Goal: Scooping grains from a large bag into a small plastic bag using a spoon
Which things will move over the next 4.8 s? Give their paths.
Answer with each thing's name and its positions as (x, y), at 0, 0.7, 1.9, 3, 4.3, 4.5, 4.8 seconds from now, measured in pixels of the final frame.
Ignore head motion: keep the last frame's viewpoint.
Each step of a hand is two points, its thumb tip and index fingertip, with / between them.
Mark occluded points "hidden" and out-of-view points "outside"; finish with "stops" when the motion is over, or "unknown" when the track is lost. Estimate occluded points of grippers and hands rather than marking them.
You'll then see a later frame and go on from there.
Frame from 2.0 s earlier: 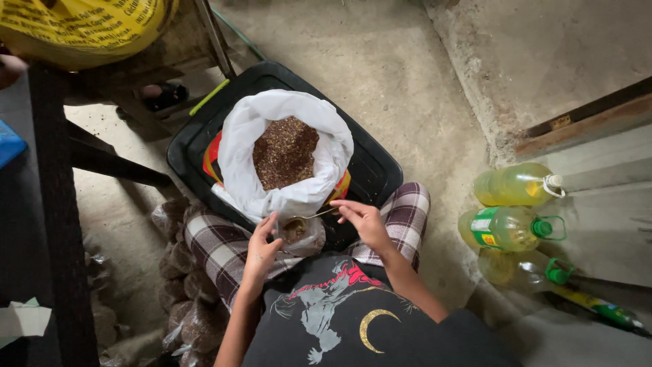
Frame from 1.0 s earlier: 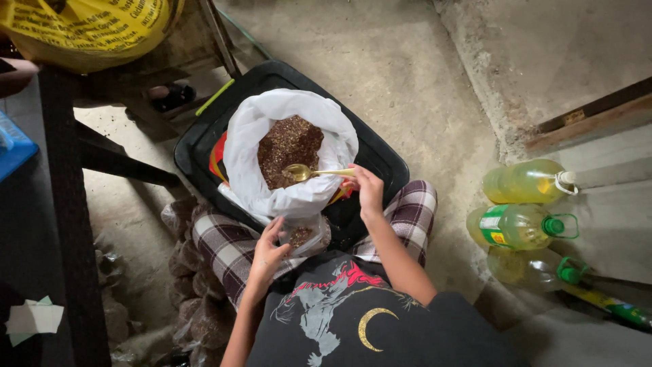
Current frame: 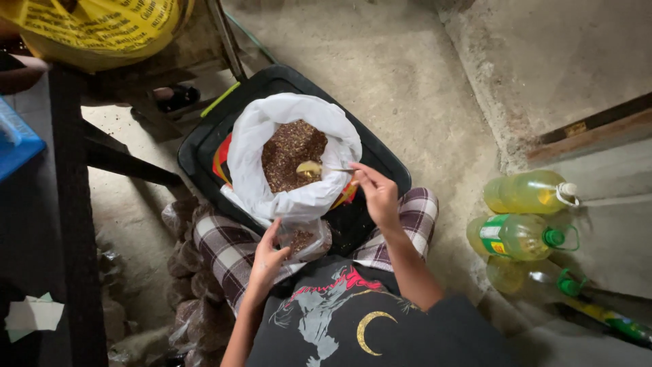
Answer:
gold metal spoon: (327, 168) (312, 179) (324, 167) (325, 210) (328, 178) (334, 180) (330, 206)
right hand: (358, 174)/(351, 166) (352, 173)/(344, 169) (345, 171)/(342, 164) (367, 198)/(358, 193) (367, 177)/(360, 171) (376, 181)/(368, 175) (374, 200)/(364, 193)

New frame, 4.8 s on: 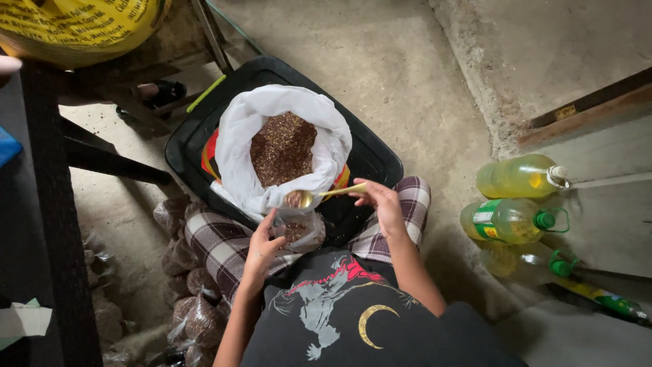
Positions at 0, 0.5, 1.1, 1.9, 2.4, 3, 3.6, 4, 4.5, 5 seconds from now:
gold metal spoon: (324, 194) (317, 192) (315, 167) (320, 201) (320, 176) (310, 165) (324, 204) (334, 190) (310, 175) (322, 166)
small clear plastic bag of grains: (300, 231) (299, 230) (295, 231) (300, 233) (298, 230) (297, 230) (304, 229) (313, 225) (306, 228) (303, 228)
left hand: (285, 243)/(276, 208) (284, 244)/(275, 210) (280, 249)/(270, 212) (286, 245)/(277, 209) (283, 247)/(274, 210) (280, 249)/(271, 214) (289, 242)/(280, 205) (297, 239)/(290, 203) (287, 248)/(277, 213) (287, 243)/(279, 208)
right hand: (368, 185)/(357, 180) (353, 178)/(343, 173) (323, 166)/(320, 161) (364, 186)/(353, 180) (359, 170)/(350, 163) (345, 159)/(337, 155) (365, 187)/(354, 183) (365, 182)/(354, 175) (314, 180)/(308, 174) (364, 162)/(354, 158)

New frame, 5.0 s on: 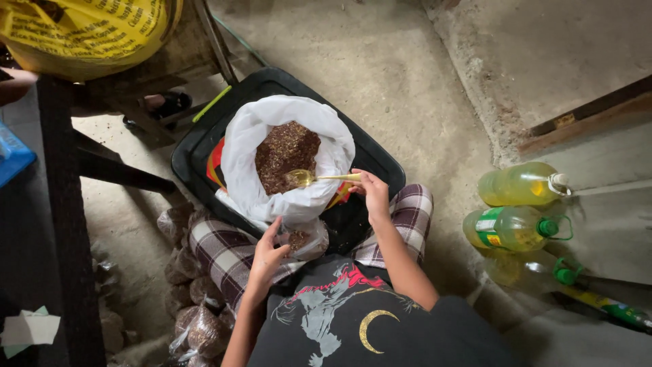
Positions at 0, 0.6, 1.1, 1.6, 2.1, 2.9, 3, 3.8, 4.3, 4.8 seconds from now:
gold metal spoon: (323, 177) (318, 217) (320, 169) (320, 181) (324, 192) (315, 192) (313, 178) (323, 182) (319, 226) (321, 188)
right hand: (363, 174)/(354, 169) (342, 208)/(333, 203) (342, 177)/(337, 178) (341, 177)/(335, 174) (371, 188)/(362, 183) (349, 185)/(340, 183) (339, 179)/(332, 175) (365, 180)/(358, 175) (346, 213)/(340, 209) (356, 185)/(348, 178)

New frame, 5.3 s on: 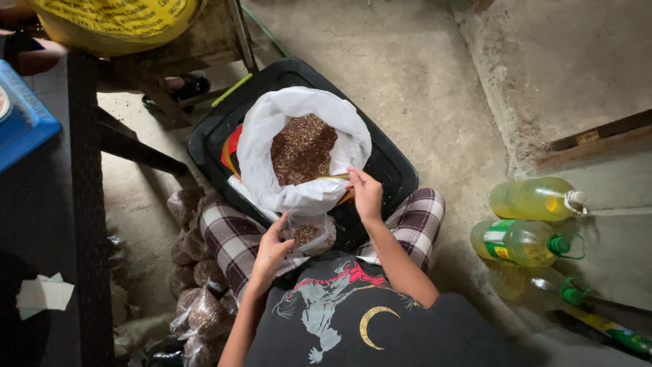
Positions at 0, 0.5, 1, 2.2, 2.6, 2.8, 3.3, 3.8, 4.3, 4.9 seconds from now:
gold metal spoon: (330, 177) (338, 186) (328, 217) (336, 172) (344, 180) (340, 204) (336, 162) (332, 169) (334, 174) (325, 221)
left hand: (293, 249)/(288, 215) (300, 243)/(296, 209) (304, 239)/(296, 206) (302, 242)/(299, 209) (300, 242)/(298, 207) (299, 242)/(296, 205) (296, 247)/(292, 214) (295, 247)/(292, 215) (298, 242)/(298, 208) (301, 242)/(298, 206)
right hand: (350, 175)/(346, 169) (386, 184)/(381, 178) (354, 209)/(348, 203) (372, 172)/(369, 166) (391, 178)/(386, 173) (381, 195)/(376, 188) (357, 171)/(352, 167) (341, 167)/(340, 165) (375, 171)/(369, 167) (344, 220)/(341, 214)

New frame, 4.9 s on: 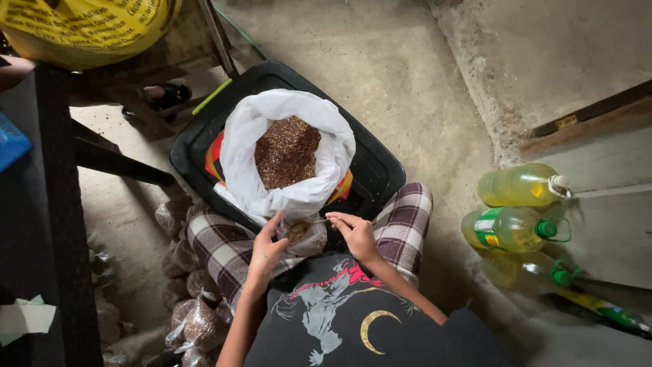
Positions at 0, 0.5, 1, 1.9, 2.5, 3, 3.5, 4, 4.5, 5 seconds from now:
gold metal spoon: (312, 223) (316, 156) (319, 174) (327, 207) (317, 172) (319, 174) (323, 193) (309, 223) (306, 179) (316, 176)
right hand: (331, 221)/(327, 216) (333, 172)/(328, 168) (322, 175)/(321, 171) (366, 199)/(361, 194) (334, 184)/(331, 176) (332, 170)/(329, 169) (366, 193)/(359, 189) (328, 226)/(323, 218) (313, 186)/(310, 181) (341, 173)/(337, 172)

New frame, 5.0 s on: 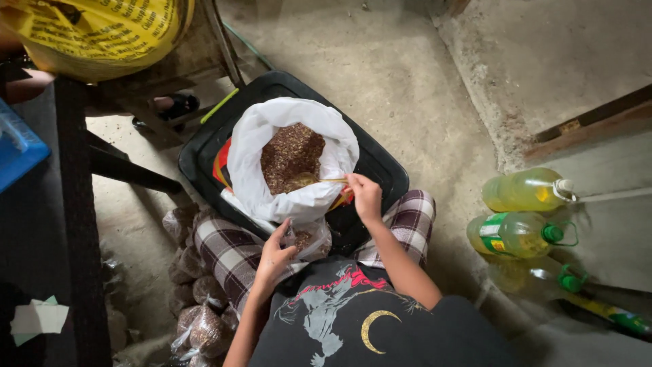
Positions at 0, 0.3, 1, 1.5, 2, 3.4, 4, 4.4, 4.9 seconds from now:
gold metal spoon: (322, 180) (326, 185) (311, 229) (308, 189) (320, 186) (320, 186) (320, 180) (331, 192) (314, 231)
left hand: (298, 256)/(294, 224) (297, 254)/(292, 218) (294, 252)/(287, 219) (289, 255)/(280, 219) (290, 252)/(283, 218) (290, 251)/(285, 219) (291, 255)/(288, 220) (289, 250)/(285, 218) (287, 249)/(286, 215)
right hand: (347, 177)/(343, 176) (364, 183)/(358, 180) (329, 231)/(324, 224) (339, 181)/(334, 177) (321, 190)/(319, 187) (356, 188)/(349, 183) (353, 176)/(348, 173) (373, 191)/(366, 186) (330, 231)/(318, 231)

